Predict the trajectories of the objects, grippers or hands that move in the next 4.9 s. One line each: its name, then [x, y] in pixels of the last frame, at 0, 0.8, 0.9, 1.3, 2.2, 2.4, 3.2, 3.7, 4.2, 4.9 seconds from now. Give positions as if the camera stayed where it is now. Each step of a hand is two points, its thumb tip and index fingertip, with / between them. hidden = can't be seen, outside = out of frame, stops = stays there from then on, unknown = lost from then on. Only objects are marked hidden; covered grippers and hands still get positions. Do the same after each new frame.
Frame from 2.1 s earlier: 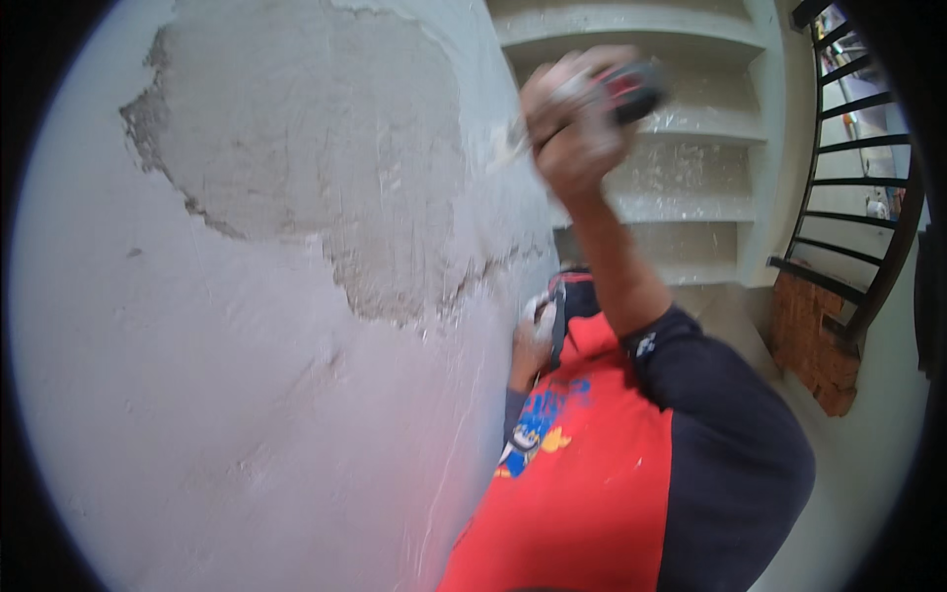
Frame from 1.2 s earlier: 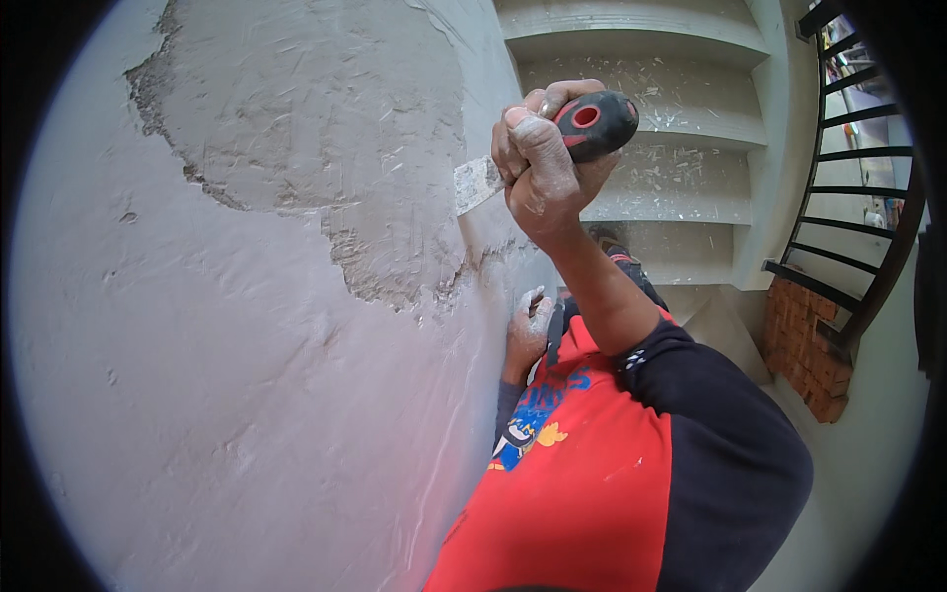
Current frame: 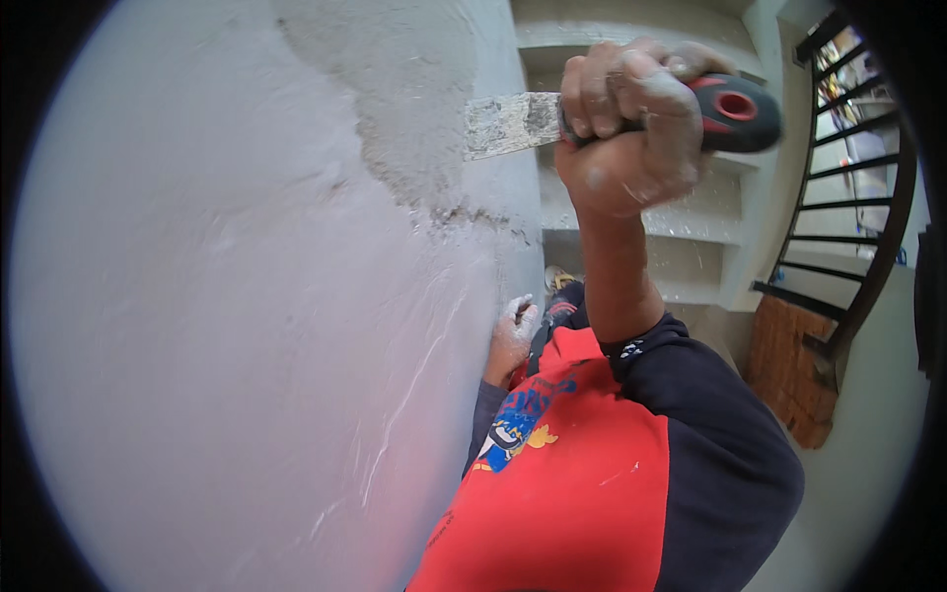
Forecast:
putty knife with black and red handle: [621, 118] [494, 61] [497, 75] [561, 65] [648, 218] [673, 164] [582, 49] [578, 66] [606, 71] [621, 97]
left hand: [533, 309]/[529, 298] [547, 305]/[539, 290] [544, 305]/[537, 290] [546, 308]/[539, 294] [535, 332]/[527, 313] [530, 317]/[520, 298] [541, 304]/[535, 292] stops
right hand: [595, 80]/[613, 78] [487, 47]/[506, 47] [492, 49]/[509, 50] [545, 39]/[563, 47] [635, 191]/[642, 198] [664, 125]/[672, 137] [557, 9]/[574, 34] [562, 27]/[562, 27] [573, 16]/[590, 24] [580, 64]/[591, 72]

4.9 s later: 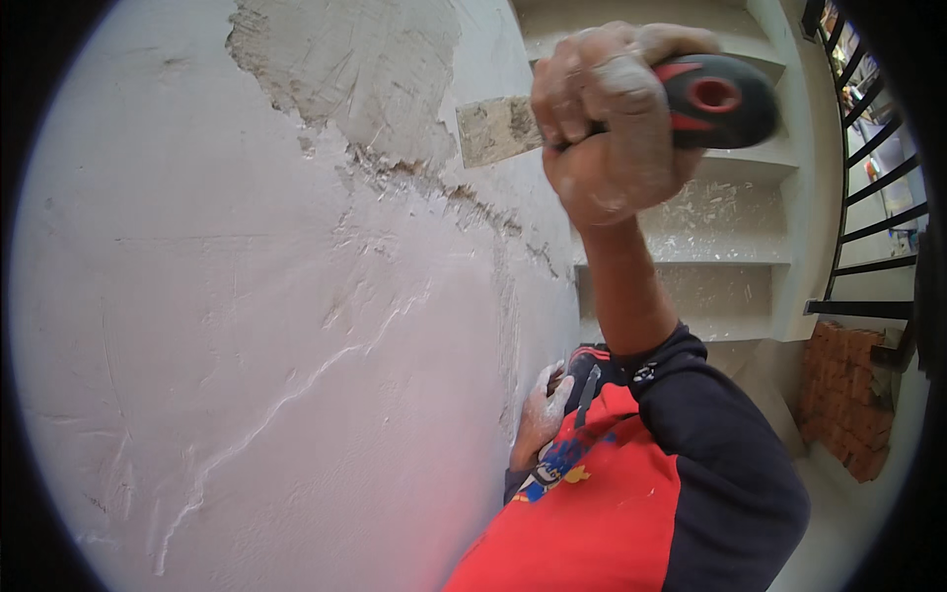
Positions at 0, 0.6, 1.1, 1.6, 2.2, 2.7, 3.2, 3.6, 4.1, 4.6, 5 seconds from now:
putty knife with black and red handle: [614, 112] [630, 119] [547, 125] [497, 52] [512, 30] [514, 14] [509, 12] [546, 40] [537, 85] [516, 22] [514, 41]
right hand: [545, 73]/[566, 85] [528, 56]/[539, 68] [474, 91]/[492, 91] [472, 15]/[495, 31] outside outside outside outside/[527, 9] [479, 66]/[497, 67] outside outside/[523, 2]

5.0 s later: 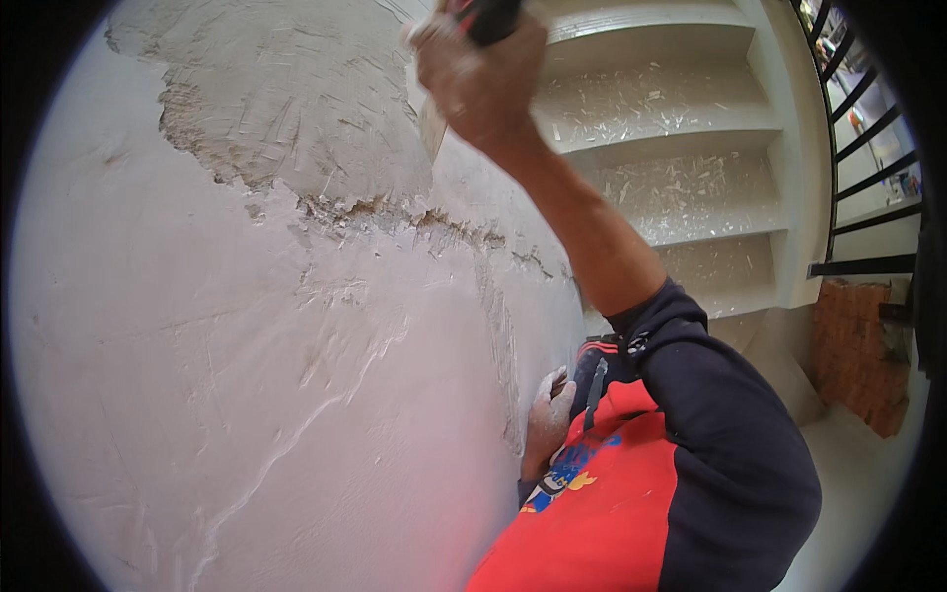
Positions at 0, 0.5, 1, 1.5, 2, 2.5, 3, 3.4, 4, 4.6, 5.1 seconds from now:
putty knife with black and red handle: [465, 56] [449, 31] [484, 38] [445, 107] [469, 5] [448, 14] [473, 1] outside [514, 45] [464, 40] [571, 63]
right hand: [429, 8]/[468, 12] [410, 4]/[438, 3] outside [437, 89]/[451, 78] outside outside/[442, 4] outside outside [473, 34]/[487, 34] [441, 34]/[459, 34] [472, 43]/[503, 31]

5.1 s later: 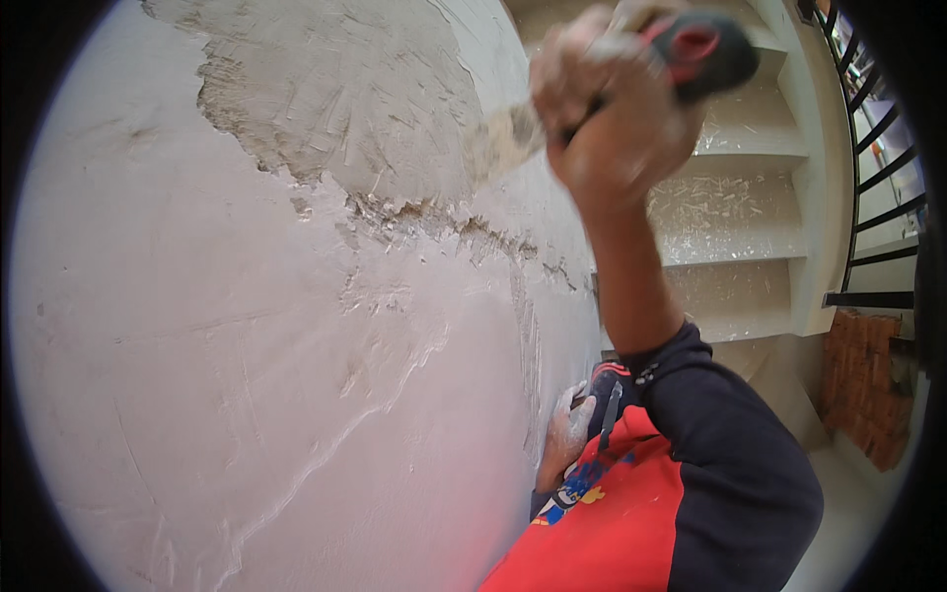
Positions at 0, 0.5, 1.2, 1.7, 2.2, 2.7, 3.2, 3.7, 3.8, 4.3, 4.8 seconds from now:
putty knife with black and red handle: [607, 96] [569, 187] [559, 209] [546, 156] [532, 121] [517, 81] [509, 78] [491, 72] [501, 101] [502, 118] [539, 134]
right hand: [512, 70]/[542, 61] [497, 173]/[560, 137] [490, 190]/[529, 192] [503, 139]/[548, 122] [502, 87]/[518, 89] [496, 38]/[516, 42] [473, 24]/[496, 27] [468, 46]/[484, 42] [484, 26]/[503, 27] [473, 94]/[498, 95] [459, 104]/[487, 98]

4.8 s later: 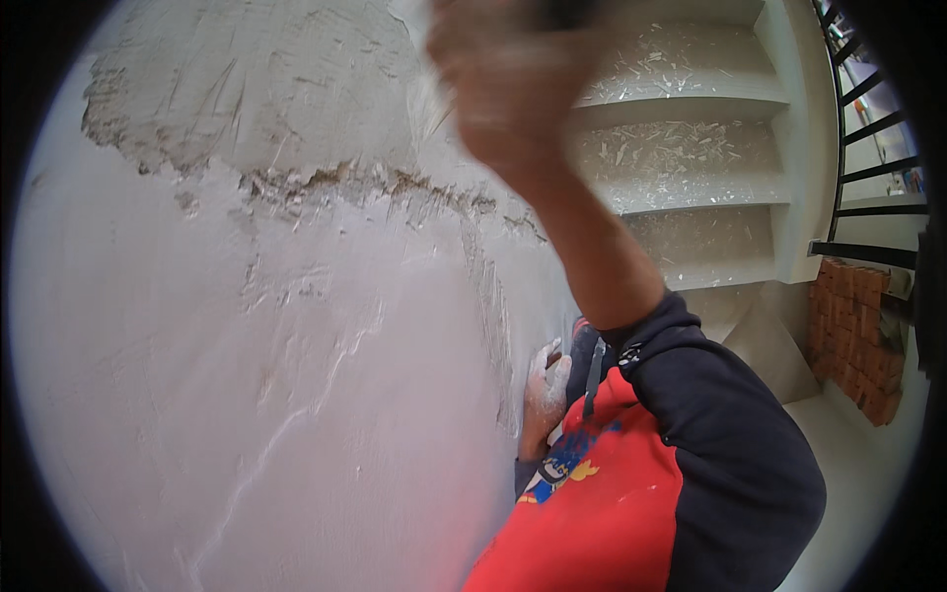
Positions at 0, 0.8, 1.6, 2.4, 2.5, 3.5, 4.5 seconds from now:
putty knife with black and red handle: [496, 52] outside [586, 0] [626, 13] [597, 29] [554, 75] [538, 146]
right hand: [391, 25]/[426, 14] outside outside [509, 25]/[519, 5] [485, 39]/[506, 19] [487, 76]/[501, 72] [511, 158]/[518, 129]

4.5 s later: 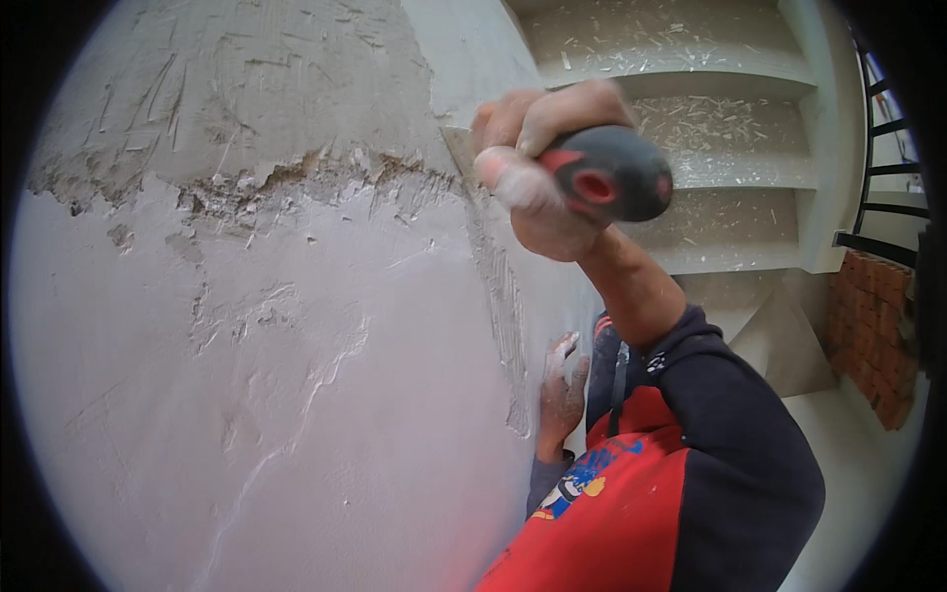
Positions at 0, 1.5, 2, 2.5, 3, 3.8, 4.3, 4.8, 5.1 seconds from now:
putty knife with black and red handle: [555, 163] [567, 108] [739, 301] [695, 283] [617, 250] [573, 295] [588, 270] [617, 241] [592, 224]
left hand: [581, 366]/[569, 345] [582, 361]/[572, 340] [575, 355]/[565, 336] [586, 379]/[581, 363] [590, 389]/[583, 374] [591, 407]/[587, 395] [596, 403]/[589, 392] stops
right hand: [520, 180]/[527, 140] [514, 110]/[541, 100] [722, 291]/[729, 296] [697, 278]/[712, 255] [635, 250]/[652, 249] [580, 320]/[597, 318] [575, 308]/[600, 312] [593, 240]/[608, 247] [574, 219]/[591, 222]

